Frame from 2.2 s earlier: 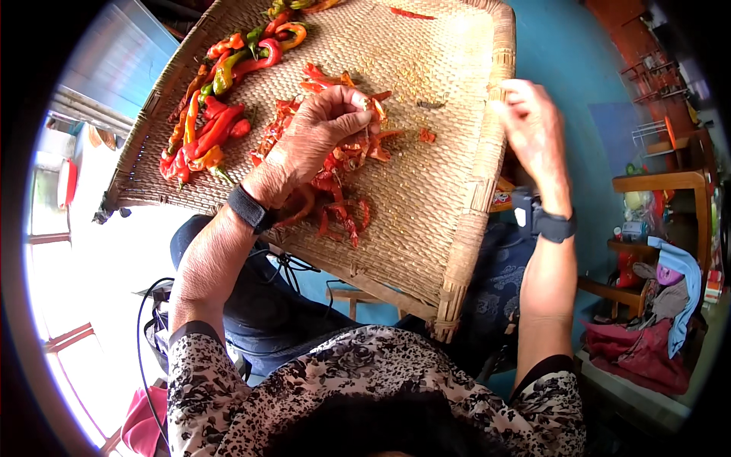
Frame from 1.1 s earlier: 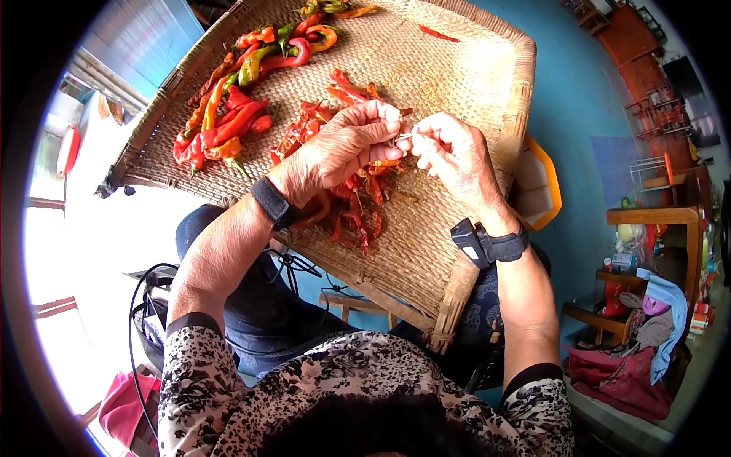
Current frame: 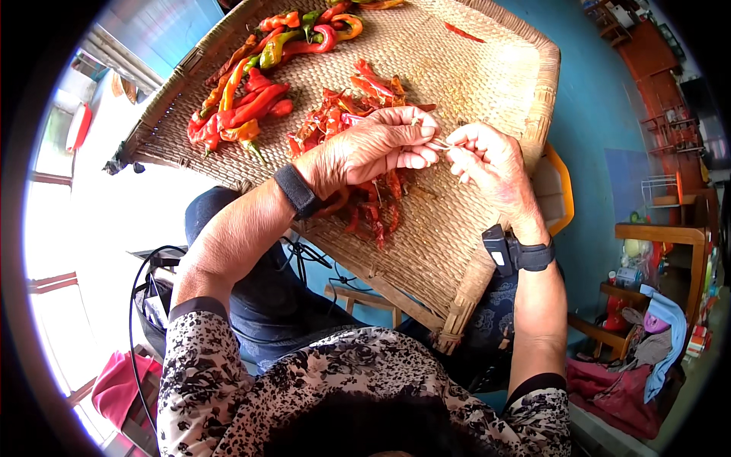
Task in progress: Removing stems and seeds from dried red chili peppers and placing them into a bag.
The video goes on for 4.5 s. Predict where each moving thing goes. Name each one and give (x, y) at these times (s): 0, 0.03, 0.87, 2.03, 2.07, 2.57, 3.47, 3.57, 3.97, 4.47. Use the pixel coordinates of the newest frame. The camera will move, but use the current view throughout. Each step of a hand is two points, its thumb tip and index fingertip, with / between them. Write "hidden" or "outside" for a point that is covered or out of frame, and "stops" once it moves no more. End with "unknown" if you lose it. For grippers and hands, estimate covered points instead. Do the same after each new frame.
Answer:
long thin dried red chili: hidden hidden hidden hidden hidden hidden (451, 124) (447, 129) (474, 119) hidden
left hand: (425, 125)/(437, 130) (425, 125)/(437, 130) (447, 140)/(452, 135) (301, 64)/(314, 35) (334, 74)/(349, 52) (371, 89)/(378, 88) (404, 132)/(412, 117) (407, 137)/(413, 126) (402, 138)/(404, 136) (402, 125)/(400, 127)
right hand: (453, 150)/(450, 142) (453, 152)/(449, 143) (564, 144)/(570, 125) (489, 129)/(488, 123) (486, 127)/(485, 122) (490, 129)/(489, 124) (466, 123)/(463, 123) (464, 128)/(462, 125) (503, 123)/(500, 117) (551, 136)/(559, 125)

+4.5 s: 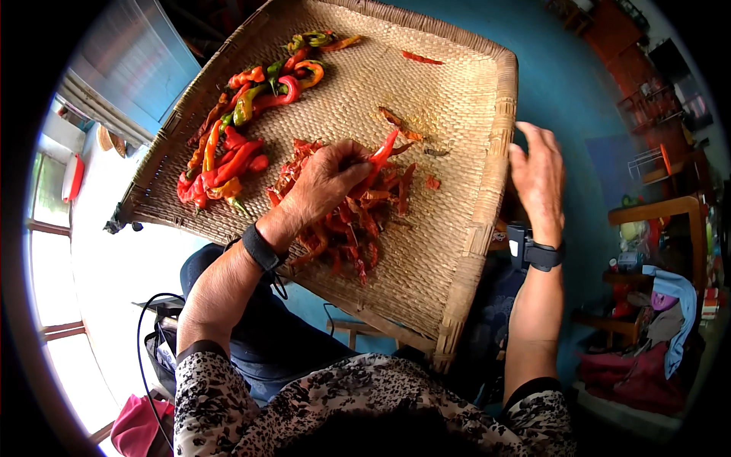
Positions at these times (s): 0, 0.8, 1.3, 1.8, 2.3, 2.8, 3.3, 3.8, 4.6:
bright red chili: (382, 154) (369, 134) (381, 137) (398, 180) (402, 172) (402, 198) (530, 140) hidden hidden
dried orange-brown chili: (397, 122) (396, 123) (544, 183) hidden hidden hidden hidden hidden hidden
dried red chili: hidden hidden hidden (411, 169) (488, 128) hidden hidden hidden hidden
left hand: (366, 166)/(366, 167) (356, 145)/(354, 149) (369, 151)/(369, 150) (394, 185)/(394, 182) (392, 183)/(393, 172) (399, 191)/(403, 190) (317, 143)/(319, 127) (353, 164)/(359, 158) (365, 192)/(371, 171)
right hand: (514, 146)/(520, 133) (427, 132)/(428, 132) (543, 184)/(545, 177) (403, 182)/(400, 177) (497, 133)/(487, 143) (429, 197)/(423, 169) (546, 150)/(546, 144) (450, 173)/(451, 159) (524, 148)/(529, 151)

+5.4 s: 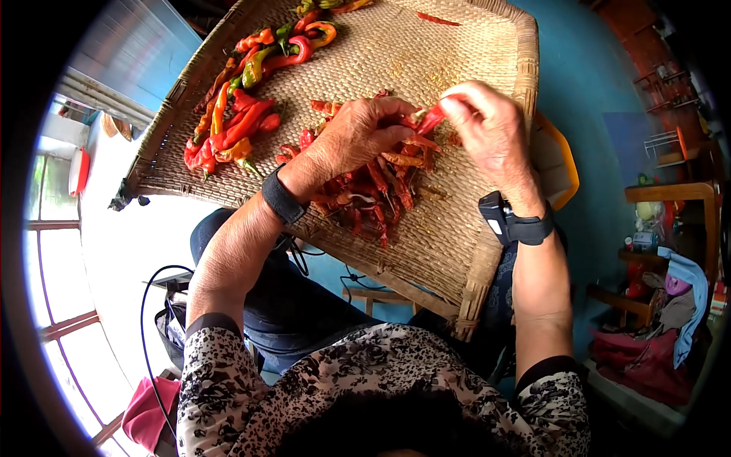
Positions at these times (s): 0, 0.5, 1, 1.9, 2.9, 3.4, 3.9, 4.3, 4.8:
dried red chili: hidden (387, 109) (461, 131) hidden hidden hidden hidden hidden hidden
dried orange chili: (402, 160) (402, 160) (402, 160) (416, 144) hidden hidden hidden hidden hidden
dried red chili: hidden hidden hidden hidden hidden (410, 120) (554, 95) hidden hidden
left hand: (408, 131)/(412, 119) (393, 101)/(397, 91) (380, 168)/(393, 135) (404, 157)/(397, 150) (396, 154)/(399, 143) (407, 139)/(402, 132) (388, 150)/(405, 141) (393, 137)/(398, 131) (405, 109)/(412, 109)
right hand: (448, 100)/(449, 98) (538, 118)/(548, 99) (465, 109)/(466, 112) (432, 144)/(426, 125) (544, 120)/(549, 111) (415, 138)/(418, 128) (557, 98)/(556, 98) (522, 121)/(526, 103) (421, 133)/(430, 134)

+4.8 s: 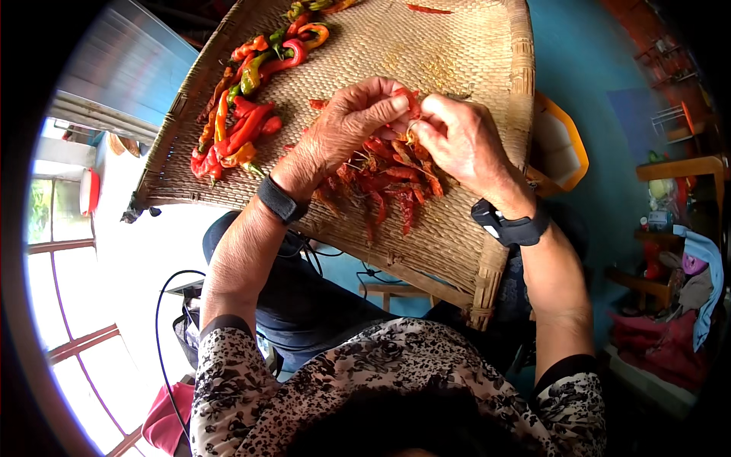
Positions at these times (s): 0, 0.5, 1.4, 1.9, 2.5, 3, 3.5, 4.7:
left hand: (402, 98)/(409, 98) (350, 112)/(352, 99) (372, 87)/(374, 87) (392, 100)/(392, 94) (311, 141)/(304, 126) (353, 137)/(351, 121) (384, 128)/(389, 112) (344, 142)/(346, 124)
right hand: (421, 121)/(430, 121) (558, 105)/(565, 95) (469, 75)/(475, 90) (445, 116)/(447, 104) (559, 88)/(564, 97) (523, 101)/(525, 92) (406, 124)/(413, 112) (532, 97)/(537, 98)

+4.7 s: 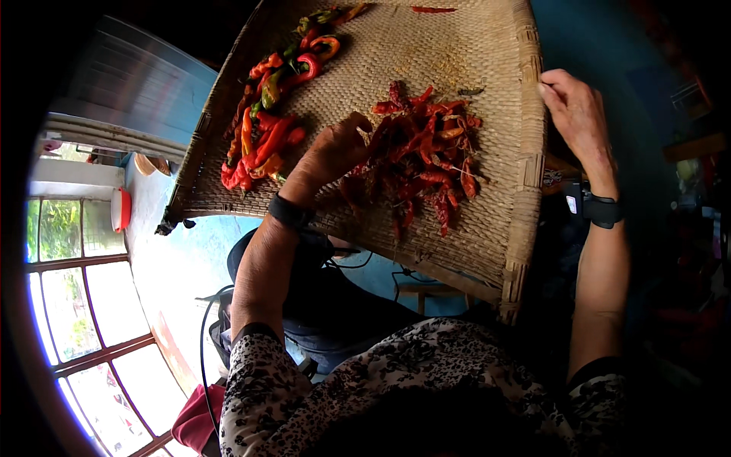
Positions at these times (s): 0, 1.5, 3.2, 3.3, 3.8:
dried red chili: hidden hidden (505, 62) (558, 55) hidden
left hand: (366, 147)/(366, 129) (411, 147)/(411, 140) (406, 136)/(407, 127) (415, 152)/(418, 142) (406, 140)/(403, 133)
right hand: (541, 84)/(547, 84) (442, 142)/(434, 118) (520, 55)/(515, 61) (558, 51)/(557, 55) (449, 124)/(446, 105)

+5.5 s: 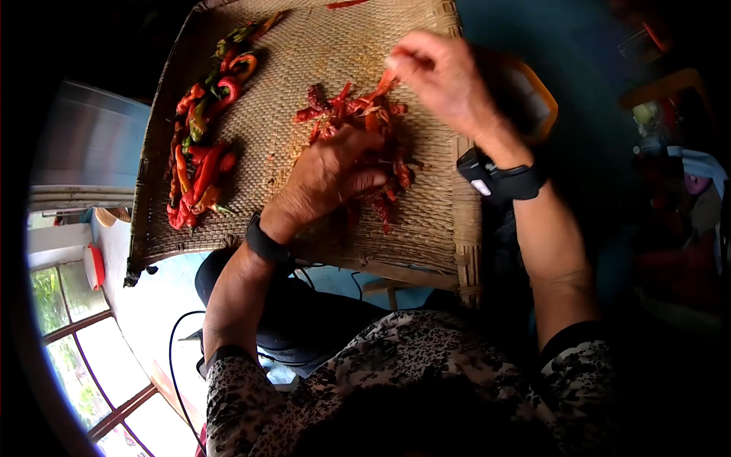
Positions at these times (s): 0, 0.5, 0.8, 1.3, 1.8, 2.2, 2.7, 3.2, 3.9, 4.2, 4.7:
short dried red chili: hidden hidden hidden hidden hidden (406, 79) (445, 49) hidden hidden hidden hidden
dried red chili: hidden hidden hidden hidden hidden hidden hidden hidden hidden (339, 94) (319, 87)
left hand: (376, 166)/(378, 141) (339, 156)/(347, 146) (354, 138)/(360, 135) (369, 153)/(369, 145) (343, 122)/(346, 117) (344, 98)/(339, 84) (374, 109)/(373, 102) (328, 99)/(328, 88) (329, 116)/(323, 101) (323, 113)/(322, 105) (318, 111)/(319, 98)
right hand: (390, 65)/(394, 63) (491, 53)/(495, 48) (379, 125)/(384, 124) (384, 144)/(375, 130) (390, 123)/(365, 102) (417, 64)/(401, 49) (462, 36)/(454, 26) (432, 53)/(428, 38) (502, 33)/(510, 19) (383, 82)/(372, 55) (412, 38)/(412, 41)

